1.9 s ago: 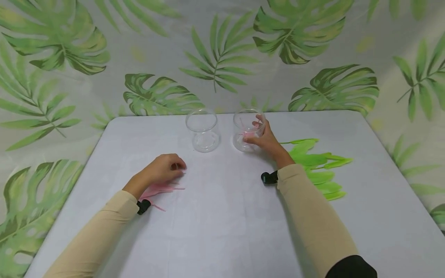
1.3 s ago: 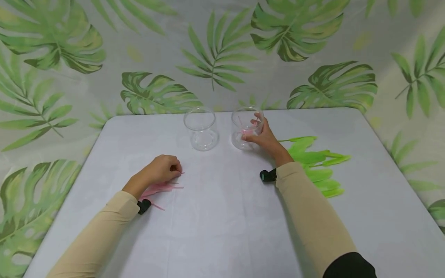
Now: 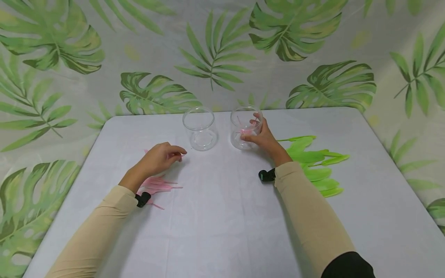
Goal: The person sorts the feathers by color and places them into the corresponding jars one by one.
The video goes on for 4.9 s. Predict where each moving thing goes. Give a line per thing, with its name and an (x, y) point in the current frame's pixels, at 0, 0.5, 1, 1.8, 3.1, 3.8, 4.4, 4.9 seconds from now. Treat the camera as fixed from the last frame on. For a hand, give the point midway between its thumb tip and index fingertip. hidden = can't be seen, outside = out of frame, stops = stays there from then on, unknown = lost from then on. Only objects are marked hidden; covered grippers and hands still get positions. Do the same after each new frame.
pink feather: (163, 155) (168, 159) (174, 160) (176, 136) (243, 111) (245, 119) (244, 121) (256, 124)
left hand: (187, 156) (188, 157) (193, 150) (194, 118) (245, 92) (247, 101) stops

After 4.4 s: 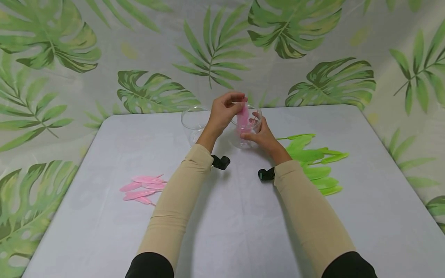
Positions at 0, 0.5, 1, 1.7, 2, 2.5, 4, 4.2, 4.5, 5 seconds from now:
pink feather: (243, 120) (255, 122) stops
left hand: (247, 100) (246, 98) (237, 112) (183, 135) (171, 148) (160, 167) (163, 175) (163, 175) (163, 174) (165, 168)

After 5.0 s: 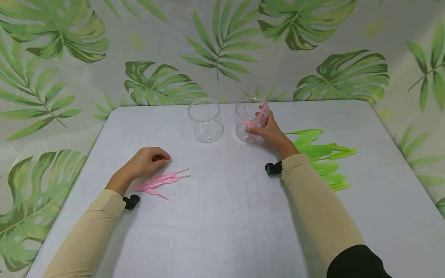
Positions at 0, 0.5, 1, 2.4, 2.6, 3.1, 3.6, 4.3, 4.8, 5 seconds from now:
pink feather: (153, 167) (153, 165) hidden (254, 103) (253, 109) (254, 113) (252, 116) (253, 115) (258, 121) (258, 121)
left hand: (172, 161) (172, 159) (192, 145) (254, 82) (255, 91) (256, 96) stops

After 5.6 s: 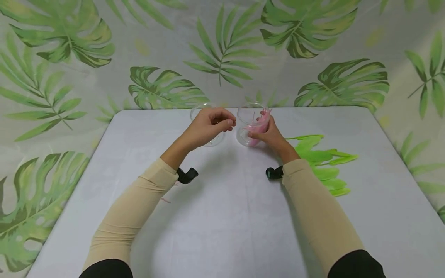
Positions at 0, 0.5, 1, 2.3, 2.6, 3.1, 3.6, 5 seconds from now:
pink feather: (164, 181) (164, 181) (164, 181) hidden (169, 176) hidden hidden (222, 116)
left hand: (237, 122) (203, 142) (186, 161) (188, 173) (187, 170) (186, 165) (182, 155) (225, 97)

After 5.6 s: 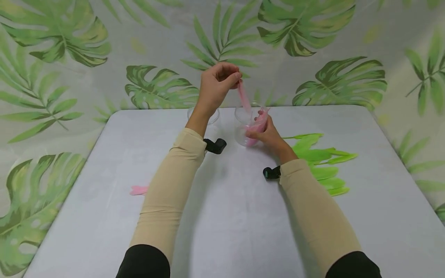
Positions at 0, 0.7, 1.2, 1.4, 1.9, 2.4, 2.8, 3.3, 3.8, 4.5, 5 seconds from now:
pink feather: (244, 97) (249, 110) (249, 114) (248, 117) (247, 119) (247, 120) (247, 119) (254, 127) (254, 127) (254, 127) hidden
left hand: (243, 75) (251, 89) (252, 93) (253, 98) (252, 101) (251, 102) (251, 100) (246, 93) (232, 109) (190, 156) (187, 180)

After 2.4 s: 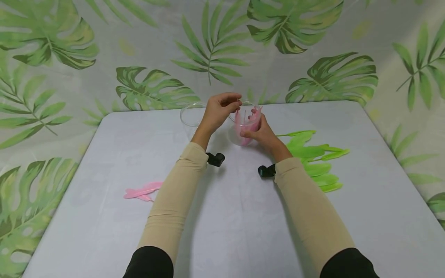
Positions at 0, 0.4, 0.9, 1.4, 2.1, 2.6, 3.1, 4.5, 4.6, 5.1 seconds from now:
pink feather: (239, 119) (240, 119) (246, 126) (246, 126) (246, 126) hidden hidden hidden hidden hidden
pink feather: (154, 186) (154, 186) (154, 186) (154, 186) (154, 186) (154, 186) (158, 186) (165, 166) (169, 160) (204, 139)
left hand: (243, 101) (243, 99) (238, 92) (224, 108) (183, 157) (181, 181) (183, 184) (189, 164) (193, 158) (230, 130)

